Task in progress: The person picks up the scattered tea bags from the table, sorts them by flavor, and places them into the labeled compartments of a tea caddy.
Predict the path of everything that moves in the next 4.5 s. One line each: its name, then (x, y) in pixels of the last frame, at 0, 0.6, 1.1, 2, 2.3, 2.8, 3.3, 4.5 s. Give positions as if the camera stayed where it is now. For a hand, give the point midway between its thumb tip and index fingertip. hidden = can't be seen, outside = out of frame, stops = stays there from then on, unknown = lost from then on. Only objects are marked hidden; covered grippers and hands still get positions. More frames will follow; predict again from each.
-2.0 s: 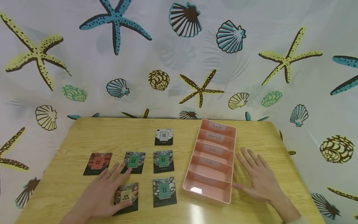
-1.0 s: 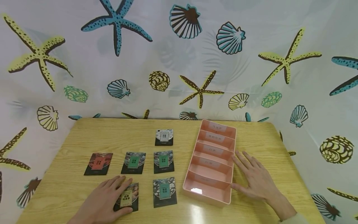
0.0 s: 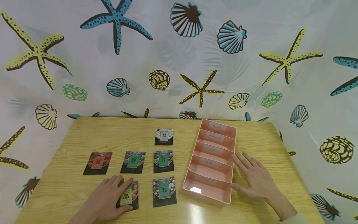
yellow and black tea bag: (127, 197) (129, 193) (130, 190) (134, 183) (137, 179) (148, 169) (160, 159) (189, 136)
left hand: (130, 186) (130, 180) (129, 177) (132, 172) (134, 169) (143, 160) (155, 151) (179, 131)

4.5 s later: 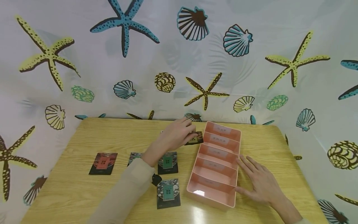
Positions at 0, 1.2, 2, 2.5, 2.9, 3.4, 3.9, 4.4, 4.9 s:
yellow and black tea bag: (194, 138) (218, 126) (218, 131) stops
left hand: (184, 133) (206, 122) (206, 126) (197, 128) (188, 135) (180, 147) (173, 164) (168, 176) (166, 179)

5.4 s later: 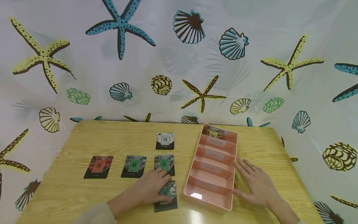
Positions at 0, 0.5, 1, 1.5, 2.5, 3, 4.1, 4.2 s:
teal tea bag with white flowers: (166, 196) (166, 195) (167, 188) (172, 174) (187, 151) (201, 141) (214, 146) (214, 146)
left hand: (163, 183) (163, 179) (163, 175) (165, 164) (178, 144) (191, 135) (206, 141) (205, 142)

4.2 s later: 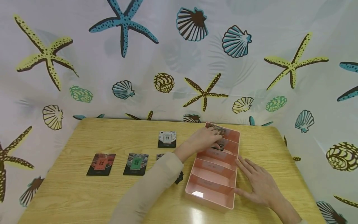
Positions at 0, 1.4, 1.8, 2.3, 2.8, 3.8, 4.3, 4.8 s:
left hand: (207, 140) (179, 139) (162, 141) (147, 146) (140, 152) (137, 153) (136, 153) (137, 149)

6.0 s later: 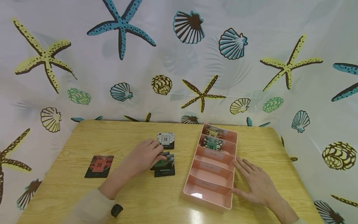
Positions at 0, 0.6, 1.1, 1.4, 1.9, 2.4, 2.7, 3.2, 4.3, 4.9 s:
green and black tea bag: (161, 161) (181, 165) (199, 177) (203, 186) (203, 191) stops
left hand: (156, 152) (174, 155) (190, 166) (195, 174) (195, 182) (191, 171) (182, 161) (168, 155) (159, 156) (158, 153)

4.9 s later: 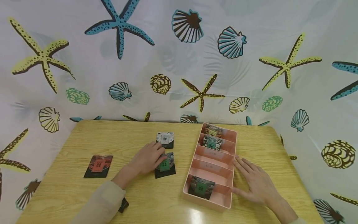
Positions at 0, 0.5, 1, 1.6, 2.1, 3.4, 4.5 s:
green and black tea bag: (165, 165) (171, 163) (183, 166) (197, 177) (201, 189) stops
left hand: (157, 152) (164, 151) (174, 154) (187, 163) (192, 176) (141, 155) (111, 155)

